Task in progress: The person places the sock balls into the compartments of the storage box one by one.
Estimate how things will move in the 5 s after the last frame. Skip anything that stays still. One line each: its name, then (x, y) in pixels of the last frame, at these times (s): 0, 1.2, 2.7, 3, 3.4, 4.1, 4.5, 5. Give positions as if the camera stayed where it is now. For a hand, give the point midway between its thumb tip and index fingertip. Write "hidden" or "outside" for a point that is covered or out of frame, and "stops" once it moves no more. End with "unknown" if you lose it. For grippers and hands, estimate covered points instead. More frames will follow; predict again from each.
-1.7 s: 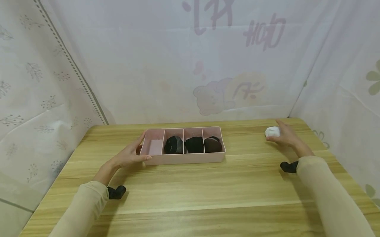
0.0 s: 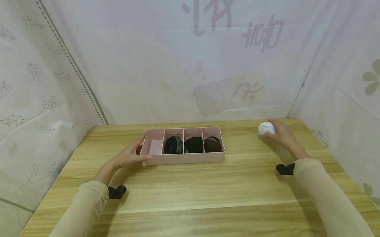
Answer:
white sock ball: (266, 129) (230, 118) (160, 131) (156, 133) (155, 138) (152, 141) (153, 145) (153, 147)
right hand: (263, 127) (224, 117) (153, 129) (150, 132) (149, 138) (148, 140) (145, 142) (146, 146)

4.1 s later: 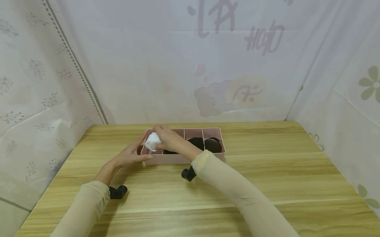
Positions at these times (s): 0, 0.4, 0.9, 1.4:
right hand: (148, 140) (145, 142) (146, 146) (147, 149)

